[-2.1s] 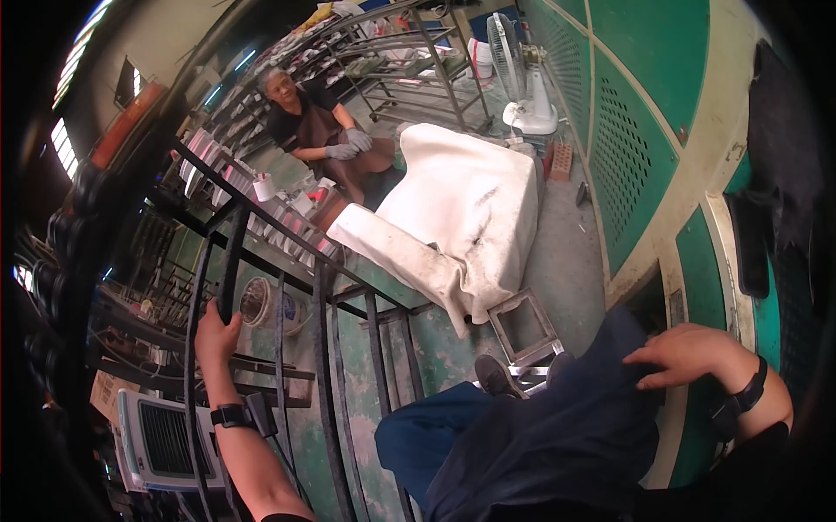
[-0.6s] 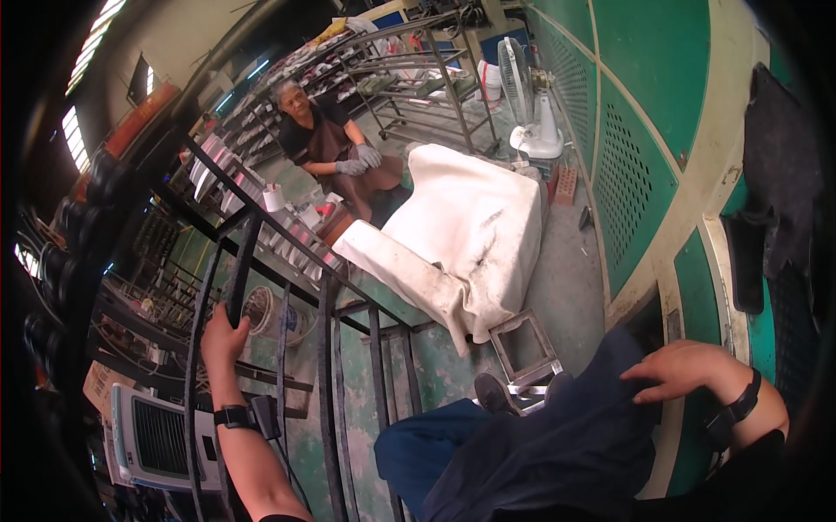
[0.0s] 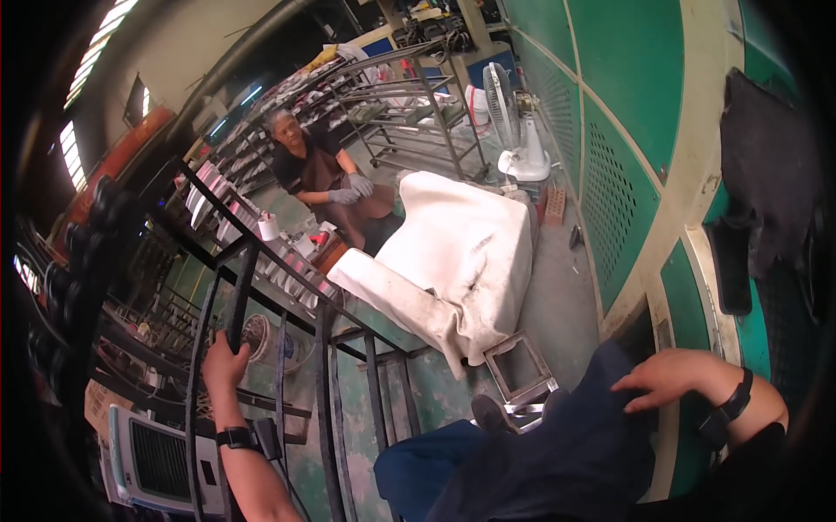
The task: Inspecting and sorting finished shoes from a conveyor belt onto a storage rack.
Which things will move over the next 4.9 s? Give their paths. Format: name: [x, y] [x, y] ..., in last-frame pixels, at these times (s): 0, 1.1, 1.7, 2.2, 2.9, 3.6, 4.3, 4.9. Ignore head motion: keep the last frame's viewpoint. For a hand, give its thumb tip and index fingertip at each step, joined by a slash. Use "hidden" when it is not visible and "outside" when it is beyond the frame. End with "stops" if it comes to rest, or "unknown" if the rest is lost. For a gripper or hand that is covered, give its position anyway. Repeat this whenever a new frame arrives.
black leather shoe: hidden [808, 258] [794, 282] [736, 384] [528, 450] [513, 467] [510, 452] [510, 459]
left hand: [243, 347]/[221, 329] [406, 435]/[401, 428] [504, 425]/[505, 408] [634, 465]/[660, 391] [499, 429]/[510, 419] [502, 416]/[522, 411] [486, 437]/[517, 435] [480, 467]/[525, 450]
right hand: [627, 412]/[616, 388] [803, 278]/[811, 256] [812, 267]/[809, 267] [793, 334]/[766, 293] [541, 379]/[526, 390] [506, 424]/[499, 424] [516, 376]/[500, 391] [517, 375]/[500, 387]

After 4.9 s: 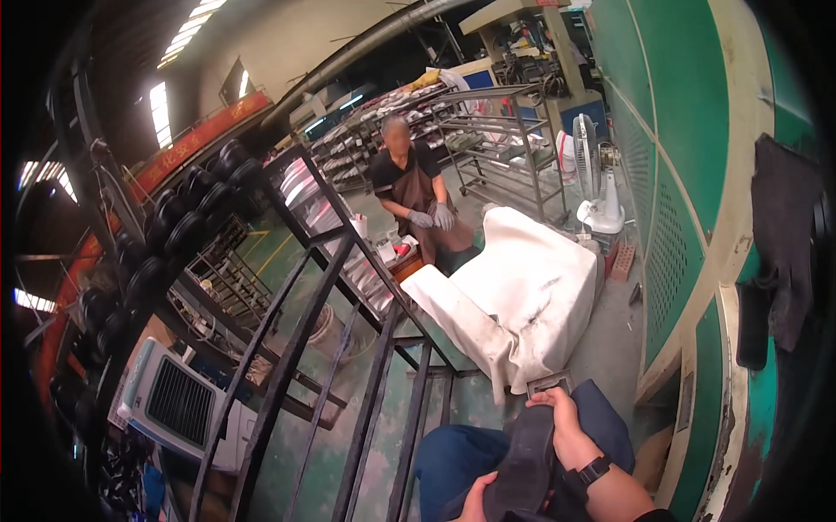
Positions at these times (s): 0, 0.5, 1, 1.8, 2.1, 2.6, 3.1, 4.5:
black leather shoe: [525, 463] [532, 463] [518, 469] [509, 476] [509, 485] [392, 440] [487, 463] [114, 396]
pale green shoe last: hidden hidden hidden hidden [552, 449] [516, 390] [398, 231] [398, 231]
left hand: [499, 457]/[542, 453] [523, 470]/[555, 473] [492, 463]/[541, 464] [468, 472]/[531, 472] [471, 476]/[532, 474] [347, 475]/[400, 412] [440, 489]/[425, 425] [230, 466]/[161, 468]
right hand: [552, 392]/[534, 401] [549, 402]/[534, 405] [543, 408]/[531, 408] [534, 396]/[514, 405] [549, 403]/[545, 400] [546, 402]/[527, 394] [494, 413]/[447, 442] [504, 400]/[483, 397]

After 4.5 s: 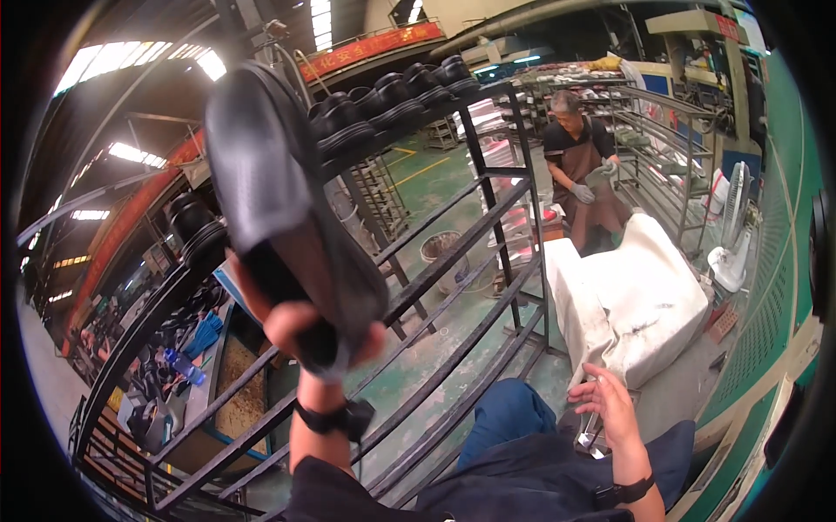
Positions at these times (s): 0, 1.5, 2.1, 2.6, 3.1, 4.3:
black leather shoe: [290, 215] [212, 170] [227, 199] [227, 199] [227, 199] hidden
black leather shoe: [196, 228] [196, 228] [196, 228] [182, 224] [179, 239] hidden
left hand: [380, 323]/[303, 301] [240, 182]/[224, 149] [426, 295]/[423, 259] [189, 227]/[163, 190] [254, 270]/[251, 237] [535, 385]/[537, 381]
right hand: [605, 376]/[586, 367] [562, 429]/[553, 422] [597, 399]/[588, 387] [616, 400]/[607, 394] [607, 399]/[598, 393] unknown

